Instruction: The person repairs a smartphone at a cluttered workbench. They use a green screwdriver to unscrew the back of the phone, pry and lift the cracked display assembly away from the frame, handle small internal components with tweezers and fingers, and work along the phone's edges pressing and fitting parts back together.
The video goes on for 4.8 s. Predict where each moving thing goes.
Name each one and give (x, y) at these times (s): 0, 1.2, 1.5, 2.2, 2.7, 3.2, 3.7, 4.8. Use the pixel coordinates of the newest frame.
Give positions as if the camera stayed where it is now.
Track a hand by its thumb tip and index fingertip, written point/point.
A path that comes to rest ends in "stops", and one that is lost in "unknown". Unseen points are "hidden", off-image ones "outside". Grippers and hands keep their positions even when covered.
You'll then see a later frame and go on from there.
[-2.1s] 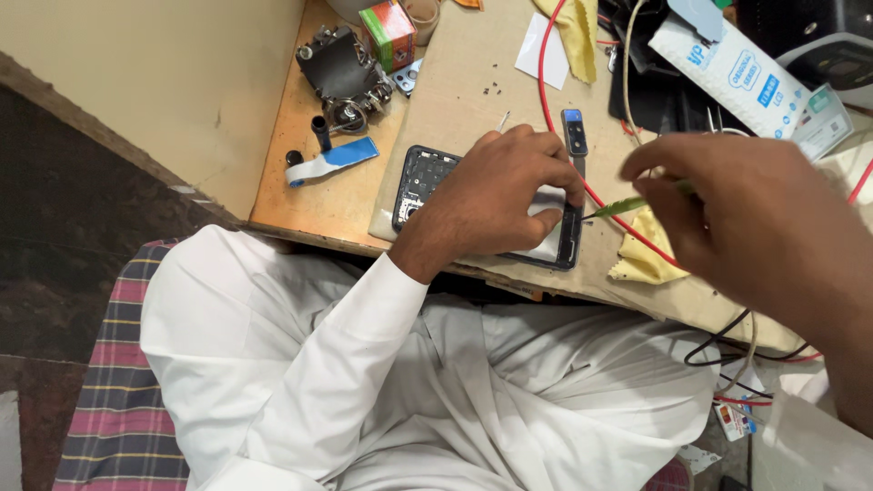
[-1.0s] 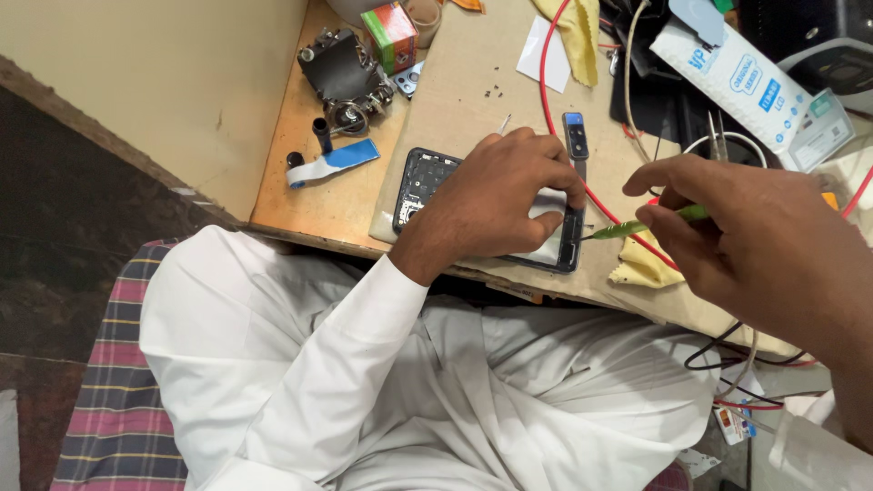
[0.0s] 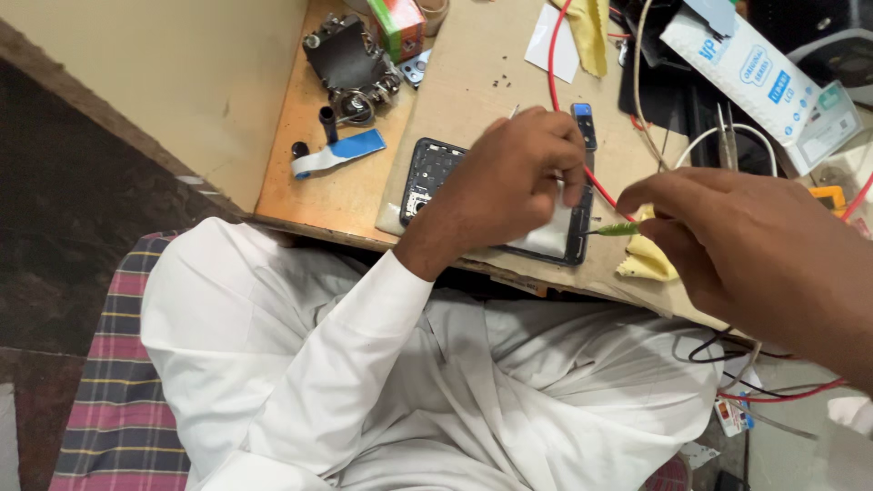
green screwdriver: (638, 228) (653, 216) (648, 218) (626, 212) (620, 227) (624, 224) (635, 234) (663, 168)
left hand: (538, 183)/(560, 201) (632, 226)/(627, 208) (626, 237)/(613, 215) (626, 243)/(589, 203) (539, 229)/(529, 195) (526, 237)/(526, 211) (499, 249)/(494, 237) (628, 220)/(606, 192)
right hand: (629, 229)/(626, 196) (646, 244)/(621, 115) (656, 250)/(611, 125) (632, 197)/(645, 173) (629, 230)/(686, 242) (627, 228)/(653, 242) (651, 234)/(690, 262) (619, 136)/(644, 119)

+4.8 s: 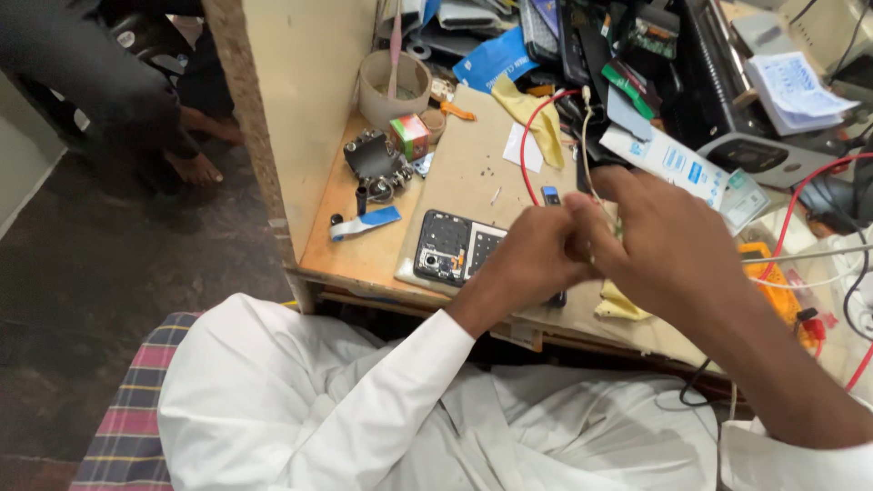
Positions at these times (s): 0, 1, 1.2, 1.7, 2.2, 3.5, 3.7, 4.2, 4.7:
green screwdriver: (617, 229) (623, 279) (617, 280) (611, 279) (595, 298) (604, 289) (603, 283) (615, 283) (614, 281)
left hand: (599, 275)/(579, 254) (544, 317)/(549, 265) (537, 317)/(543, 274) stops
right hand: (576, 203)/(595, 194) (626, 273)/(623, 254) (612, 281)/(613, 265) (608, 277)/(613, 262) (610, 296)/(667, 318) (610, 290)/(604, 271) (587, 302)/(580, 264) (611, 289)/(600, 261) (599, 282)/(601, 257)

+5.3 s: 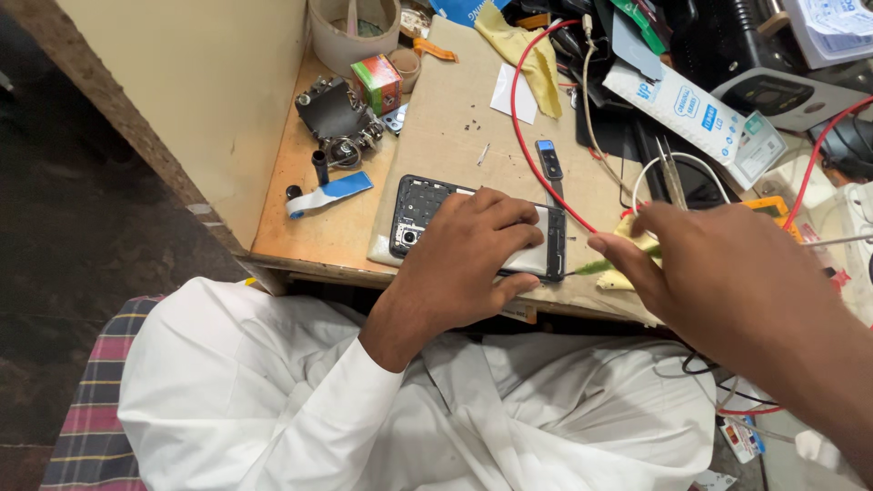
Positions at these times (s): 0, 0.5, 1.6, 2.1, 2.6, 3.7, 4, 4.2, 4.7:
black smartphone with cracked screen: (479, 228) (479, 228) (477, 229) (472, 232) (490, 227) (498, 143) (510, 121) (519, 118) (581, 135)
green screwdriver: (617, 261) (612, 262) (628, 254) (650, 196) (640, 225) stops
left hand: (531, 290)/(535, 245) (532, 288)/(537, 243) (517, 294)/(534, 195) (497, 293)/(514, 216) (516, 275)/(510, 205) (453, 45)/(528, 38) (442, 45)/(504, 19) (445, 55)/(506, 33) (464, 12)/(516, 36)
right hand: (608, 245)/(650, 260) (629, 274)/(621, 231) (640, 271)/(618, 241) (641, 205)/(644, 190) (521, 328)/(514, 299) (512, 209)/(520, 130) (528, 186)/(526, 103) (539, 184)/(534, 107) (612, 190)/(566, 148)

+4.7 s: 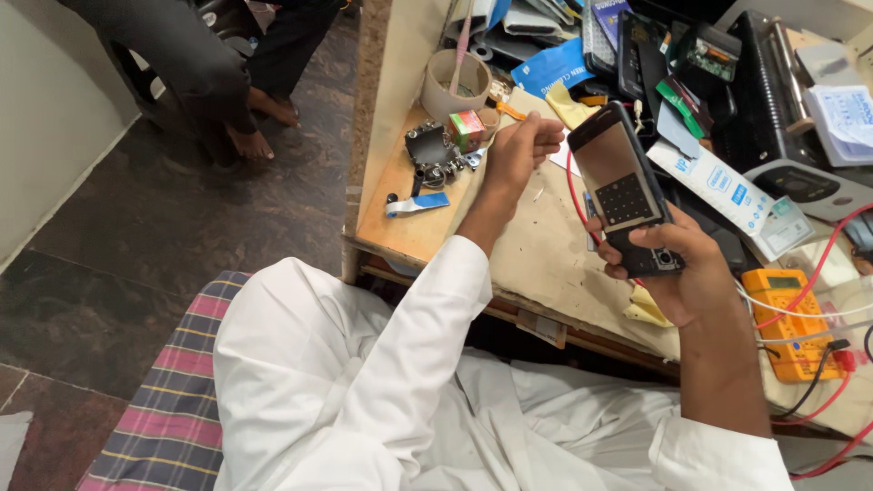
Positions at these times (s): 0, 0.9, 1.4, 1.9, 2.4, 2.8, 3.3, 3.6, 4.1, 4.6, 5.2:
black smartphone with cracked screen: (623, 191) (647, 208) (565, 210) (550, 206) (463, 203) (464, 206) (459, 213) (462, 217) stops
left hand: (541, 88)/(579, 110) (588, 114)/(597, 112) (541, 164)/(575, 176) (510, 153)/(566, 168) (416, 156)/(464, 150) (413, 157)/(466, 147) (409, 166)/(461, 158) (412, 171)/(465, 163) (417, 173)/(466, 166) stops
right hand: (644, 237)/(609, 200) (702, 228)/(624, 206) (627, 212)/(618, 183) (631, 238)/(616, 205) (593, 237)/(592, 223) (562, 231)/(563, 223) (535, 236)/(538, 231) (541, 220)/(547, 219) (567, 193)/(569, 182) (570, 190)/(572, 182) (576, 187)/(573, 180)

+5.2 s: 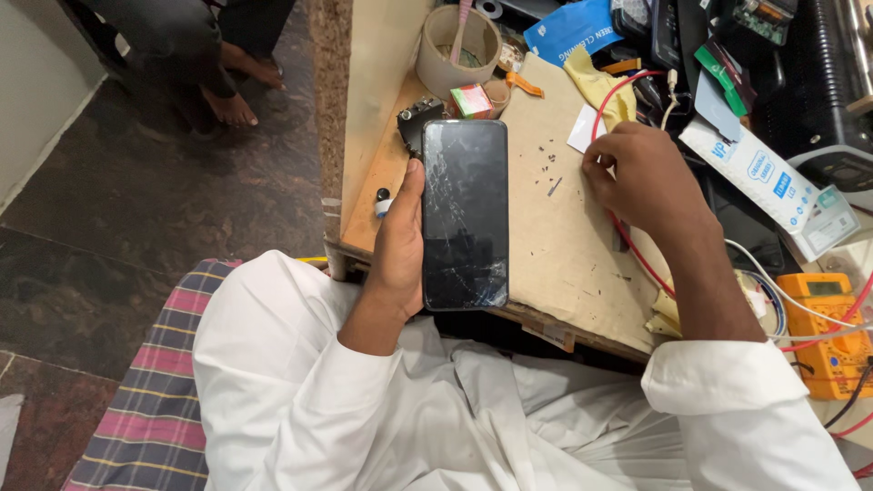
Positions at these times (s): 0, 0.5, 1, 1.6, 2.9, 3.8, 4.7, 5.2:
black smartphone with cracked screen: (465, 214) (467, 214) (466, 219) (468, 219) (552, 196) (552, 242) (566, 318) (492, 326)
thin gray metal pry blade: (621, 237) hidden hidden hidden hidden hidden hidden (566, 304)
left hand: (414, 162)/(468, 153) (416, 162)/(471, 152) (412, 170)/(455, 153) (420, 167)/(470, 157) (420, 124)/(559, 136) (544, 265)/(541, 222) (567, 359)/(558, 320) (509, 341)/(500, 309)
right hand: (593, 170)/(590, 162) (559, 161)/(585, 114) (506, 73)/(543, 15) (525, 127)/(556, 73) (635, 213)/(643, 198) (630, 221)/(635, 201) (590, 235)/(605, 228) (560, 320)/(569, 282)

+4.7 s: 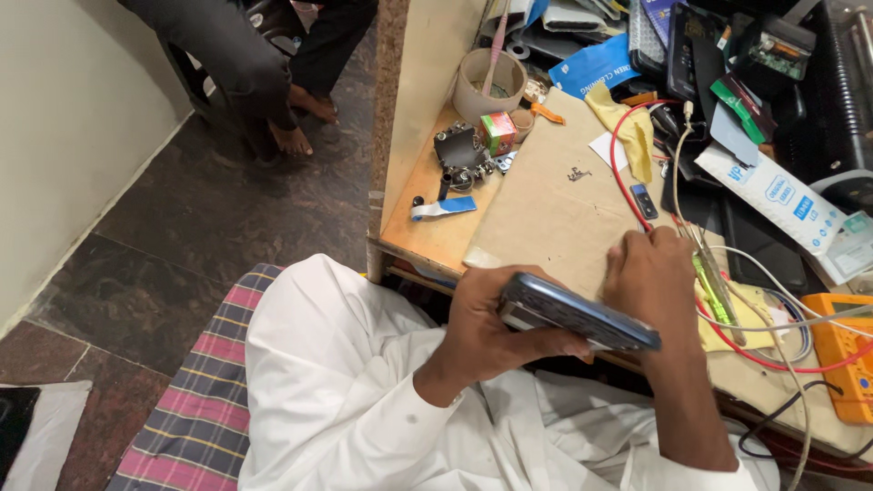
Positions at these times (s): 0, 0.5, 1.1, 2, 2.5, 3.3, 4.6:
black smartphone with cracked screen: (576, 314) (509, 324) (513, 359) (526, 366) (525, 370) (532, 316) (523, 223)
thin gray metal pry blade: hidden (583, 313) (623, 333) (606, 363) (606, 374) (608, 269) hidden
left hand: (575, 351)/(569, 316) (524, 338)/(518, 310) (535, 366)/(522, 344) (547, 392)/(507, 370) (545, 399)/(501, 374) (565, 317)/(539, 309) (563, 204)/(535, 169)
right hand: (611, 253)/(626, 248) (578, 330)/(587, 292) (623, 353)/(619, 324) (608, 379)/(603, 343) (604, 394)/(597, 359) (607, 263)/(597, 257) (608, 264)/(622, 263)

